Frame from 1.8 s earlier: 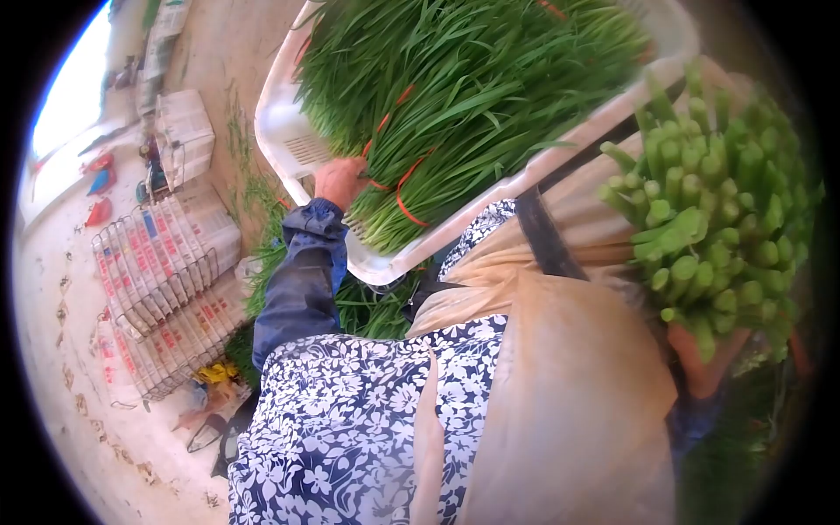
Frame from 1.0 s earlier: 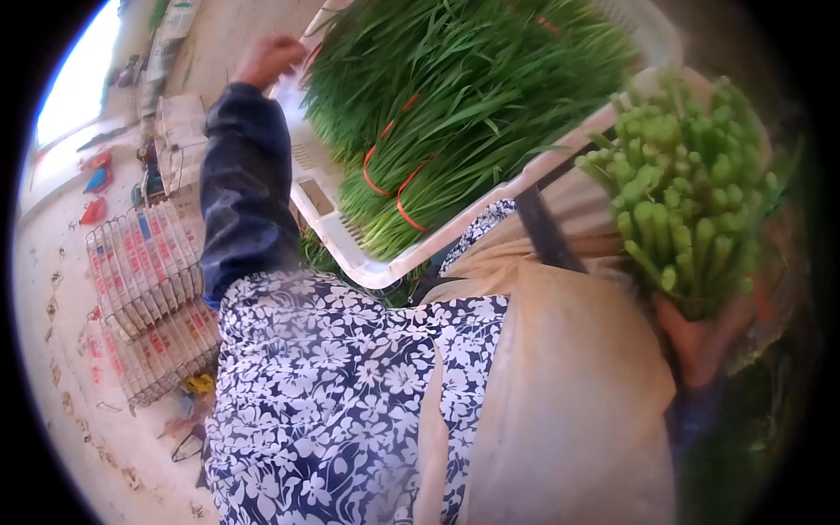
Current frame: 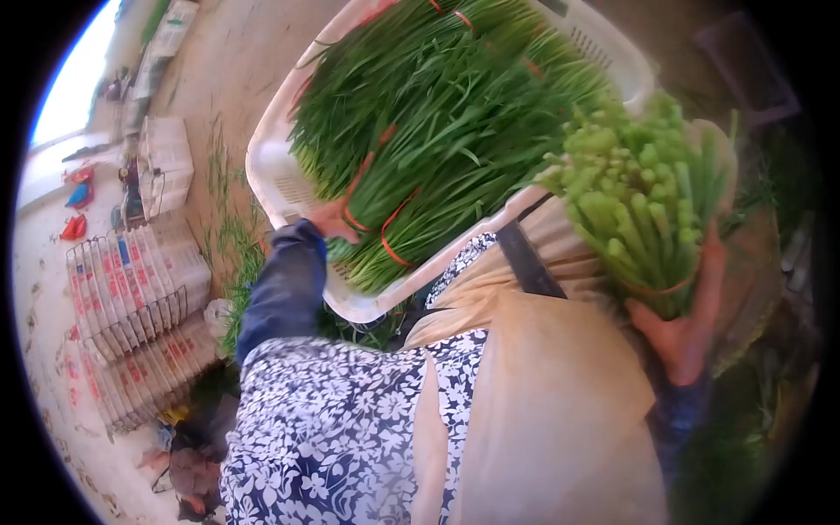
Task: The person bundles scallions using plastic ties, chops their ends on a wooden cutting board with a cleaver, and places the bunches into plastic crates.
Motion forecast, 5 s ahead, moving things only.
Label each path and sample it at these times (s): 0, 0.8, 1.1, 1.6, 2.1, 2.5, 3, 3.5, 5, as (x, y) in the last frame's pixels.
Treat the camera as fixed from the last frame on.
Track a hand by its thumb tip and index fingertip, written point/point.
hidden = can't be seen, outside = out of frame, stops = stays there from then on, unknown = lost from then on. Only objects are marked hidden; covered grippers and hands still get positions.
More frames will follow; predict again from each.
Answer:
scallion bunch with long-tailed red tie: (646, 203) (725, 319) (726, 362) (766, 375) (777, 398) (762, 367) (775, 387) (775, 402) (755, 378)
left hand: (355, 240)/(363, 195) (706, 256)/(734, 227) (699, 330)/(752, 303) unknown
right hand: (638, 300)/(705, 218) (653, 363)/(678, 337) (654, 423)/(676, 421) (698, 414)/(744, 390) unknown

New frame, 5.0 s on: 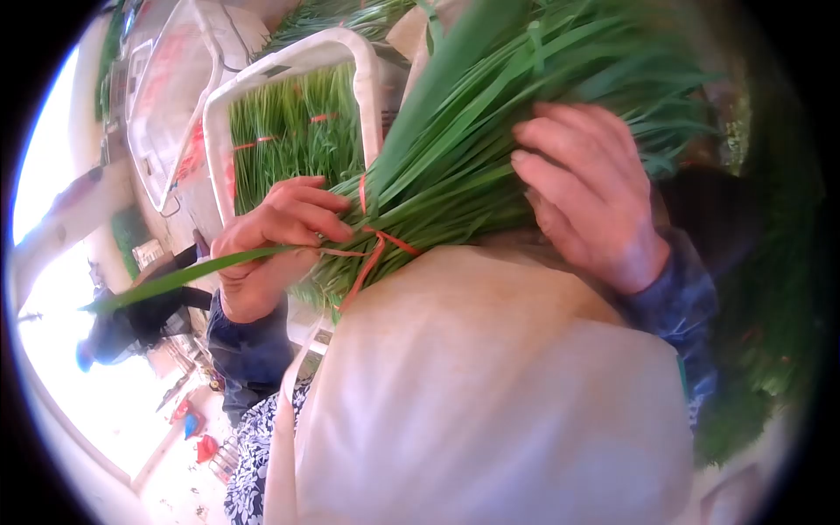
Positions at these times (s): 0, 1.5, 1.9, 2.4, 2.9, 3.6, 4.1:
scallion bunch with long-tailed red tie: (479, 151) (558, 156) (536, 121) (550, 133) (540, 140) (553, 161) (536, 153)
left hand: (321, 258)/(311, 247) (478, 79)/outside (476, 86)/outside (459, 86)/outside (452, 77)/outside (514, 138)/(519, 118) (501, 125)/(498, 101)
right hand: (545, 187)/(529, 156) (583, 266)/(600, 218) (551, 191)/(581, 148) (633, 185)/(641, 151) (564, 234)/(580, 194) (581, 162)/(608, 103) (556, 156)/(565, 108)

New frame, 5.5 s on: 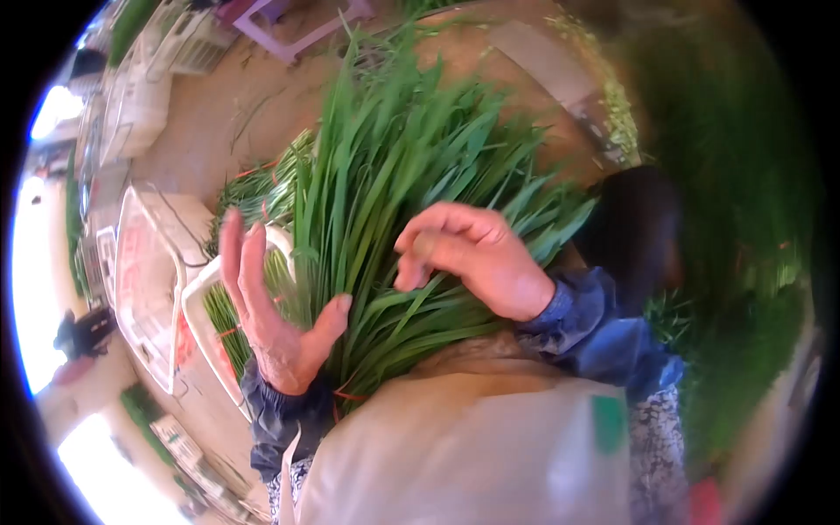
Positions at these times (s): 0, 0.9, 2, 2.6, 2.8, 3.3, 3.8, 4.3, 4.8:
scallion bunch with long-tailed red tie: (394, 236) (376, 274) (439, 283) (345, 319) (374, 267) (200, 71) (491, 130) (491, 116) (494, 86)
steel cleaver: (549, 68) (549, 68) (549, 68) (549, 68) (549, 68) (549, 68) (535, 53) (569, 62) (577, 56)
left hand: (333, 294)/(258, 229) (313, 302)/(209, 220) (341, 344)/(352, 267) (250, 364)/(239, 343) (337, 324)/(315, 280) unknown
right hand: (417, 252)/(404, 252) (476, 340)/(458, 303) (591, 271)/(577, 190) (413, 333)/(342, 259) (435, 306)/(391, 213) (490, 142)/(488, 59) (567, 115)/(553, 86) (594, 104)/(597, 109) (597, 100)/(597, 105)

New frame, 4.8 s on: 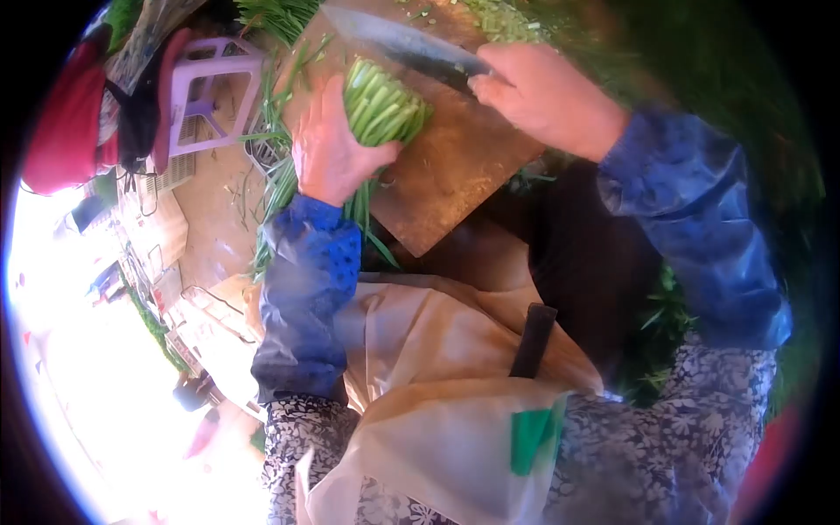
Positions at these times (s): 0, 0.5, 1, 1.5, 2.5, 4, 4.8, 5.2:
scallion bunch with long-tailed red tie: (354, 138) (339, 143) (307, 177) (311, 184) (300, 192) (300, 127) (298, 228) (302, 225)
steel cleaver: (404, 46) (366, 53) (399, 39) (363, 37) hidden outside stops
left hand: (390, 143)/(339, 74) (384, 134)/(337, 72) (402, 147)/(332, 85) (400, 146)/(331, 84) (392, 152)/(335, 85) (237, 162)/(121, 176) (316, 267)/(253, 247) (313, 250)/(299, 244)
right hand: (472, 85)/(488, 83) (416, 90)/(433, 82) (473, 80)/(433, 51) (368, 85)/(358, 80) (371, 123)/(367, 121) (332, 162)/(275, 116) (295, 256)/(297, 250) (285, 247)/(279, 246)

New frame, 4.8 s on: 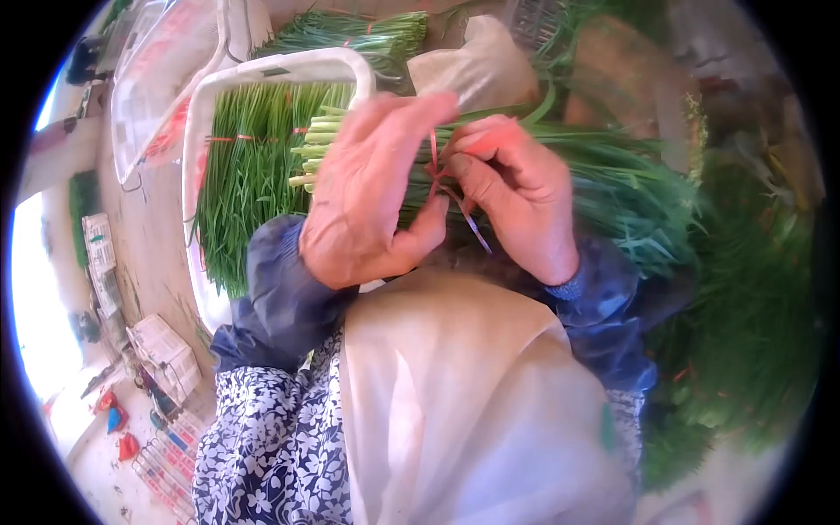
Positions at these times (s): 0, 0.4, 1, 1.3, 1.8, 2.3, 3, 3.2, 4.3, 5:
scallion bunch with long-tailed red tie: (512, 171) (507, 167) (518, 148) (536, 148) (546, 193) (540, 190) (513, 187) (506, 186) (570, 198) (583, 219)
left hand: (439, 199)/(449, 100) (443, 172)/(449, 154) (434, 158)/(433, 131) (429, 164)/(430, 92) (424, 229)/(427, 200) (425, 245)/(418, 215) (442, 203)/(445, 188) (433, 198)/(430, 189) (435, 225)/(420, 195) (438, 220)/(422, 201)
right hand: (450, 168)/(461, 170) (475, 158)/(471, 147) (431, 166)/(426, 104) (443, 159)/(431, 137) (409, 245)/(392, 223) (400, 260)/(389, 246) (481, 178)/(467, 152) (503, 179)/(488, 153) (409, 254)/(409, 239) (425, 279)/(424, 276)

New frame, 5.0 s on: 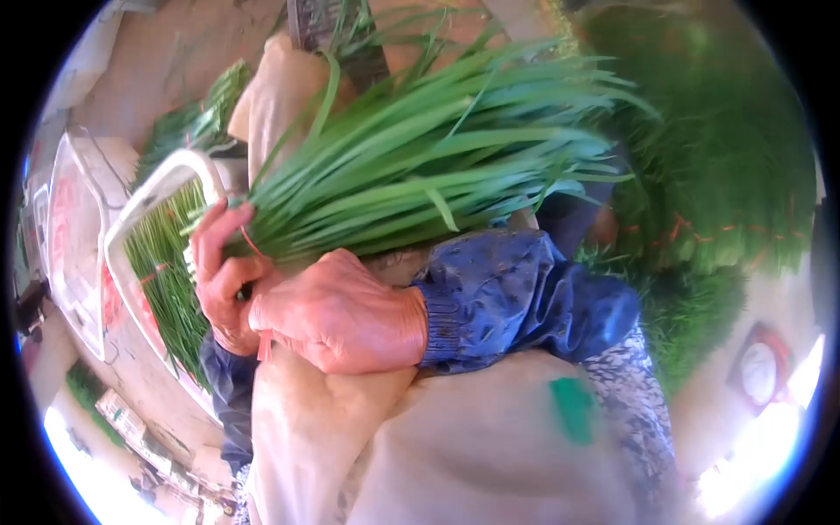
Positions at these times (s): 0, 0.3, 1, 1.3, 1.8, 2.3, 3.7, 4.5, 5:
scallion bunch with long-tailed red tie: (407, 177) (403, 159) (372, 174) (378, 158) (485, 134) (354, 126) (339, 135) hidden hidden
left hand: (282, 268)/(257, 264) (280, 279)/(234, 227) (266, 323)/(229, 213) (274, 314)/(245, 204) (406, 151)/(423, 49) (274, 122)/(263, 37) (187, 294)/(205, 285) (342, 18)/outside unknown
right hand: (274, 335)/(270, 334) (285, 336)/(283, 334) (545, 103)/(545, 81) (526, 207)/(540, 170) (461, 288)/(476, 243) (405, 272)/(393, 192) (283, 285)/(206, 243) unknown

